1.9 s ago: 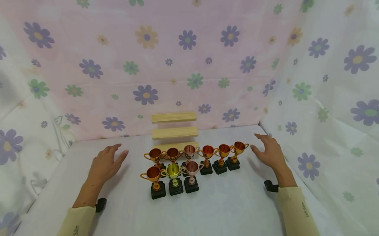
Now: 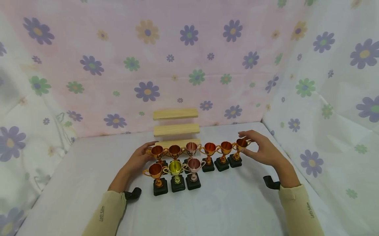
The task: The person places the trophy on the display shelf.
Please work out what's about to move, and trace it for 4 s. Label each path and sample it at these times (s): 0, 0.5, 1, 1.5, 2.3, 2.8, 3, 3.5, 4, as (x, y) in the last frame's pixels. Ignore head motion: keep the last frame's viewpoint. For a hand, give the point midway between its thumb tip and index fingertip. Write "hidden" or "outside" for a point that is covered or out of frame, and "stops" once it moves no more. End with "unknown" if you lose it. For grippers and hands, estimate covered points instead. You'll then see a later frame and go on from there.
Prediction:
small orange-gold trophy: (238, 153) (238, 153) (239, 152) (239, 150) (240, 142) (239, 132) (236, 127) (230, 116) (215, 107)
right hand: (235, 142) (234, 145) (235, 144) (237, 141) (237, 133) (234, 122) (231, 118) (224, 107) (209, 98)

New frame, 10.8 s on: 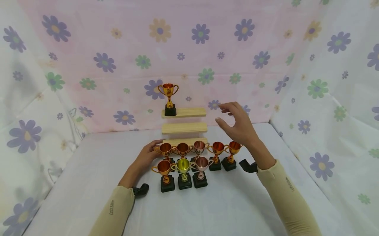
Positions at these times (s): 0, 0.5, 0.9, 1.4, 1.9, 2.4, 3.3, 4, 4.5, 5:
small orange-gold trophy: (232, 156) (232, 156) (232, 156) (232, 156) (232, 155) (233, 155) (236, 142) (232, 127) (222, 118) (210, 107)
right hand: (213, 113) (222, 127) (225, 133) (226, 142) (226, 149) (227, 147) (230, 133) (227, 117) (216, 108) (204, 98)

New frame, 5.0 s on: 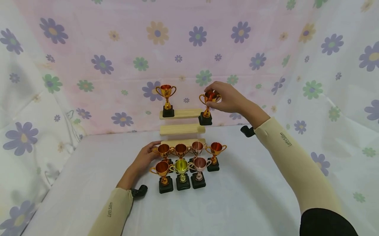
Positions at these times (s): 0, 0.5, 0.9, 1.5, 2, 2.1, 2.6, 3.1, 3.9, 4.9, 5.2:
small orange-gold trophy: (208, 108) (199, 102) (192, 100) (185, 100) stops
right hand: (202, 99) (192, 92) (185, 90) (179, 89) (177, 89) (177, 89) (175, 89) (178, 88) (195, 94) (211, 121) (212, 130)

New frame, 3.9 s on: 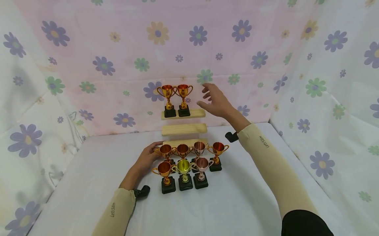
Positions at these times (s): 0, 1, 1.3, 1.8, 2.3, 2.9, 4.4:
small orange-gold trophy: (217, 157) (217, 157) (217, 157) (217, 157) (216, 156) (217, 156) (217, 144)
right hand: (196, 94) (212, 120) (214, 130) (211, 144) (211, 148) (211, 149) (212, 138)

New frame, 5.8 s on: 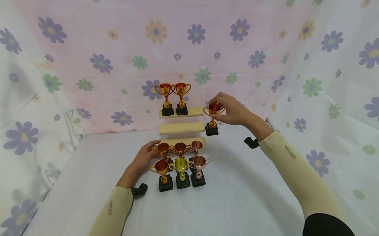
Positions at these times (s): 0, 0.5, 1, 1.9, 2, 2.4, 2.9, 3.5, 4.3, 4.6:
small orange-gold trophy: (213, 119) (210, 111) (206, 106) (201, 100) (200, 100) (199, 99) stops
right hand: (207, 111) (204, 102) (199, 96) (195, 90) (195, 89) (193, 89) (191, 88) (190, 87) (193, 87) (198, 88)

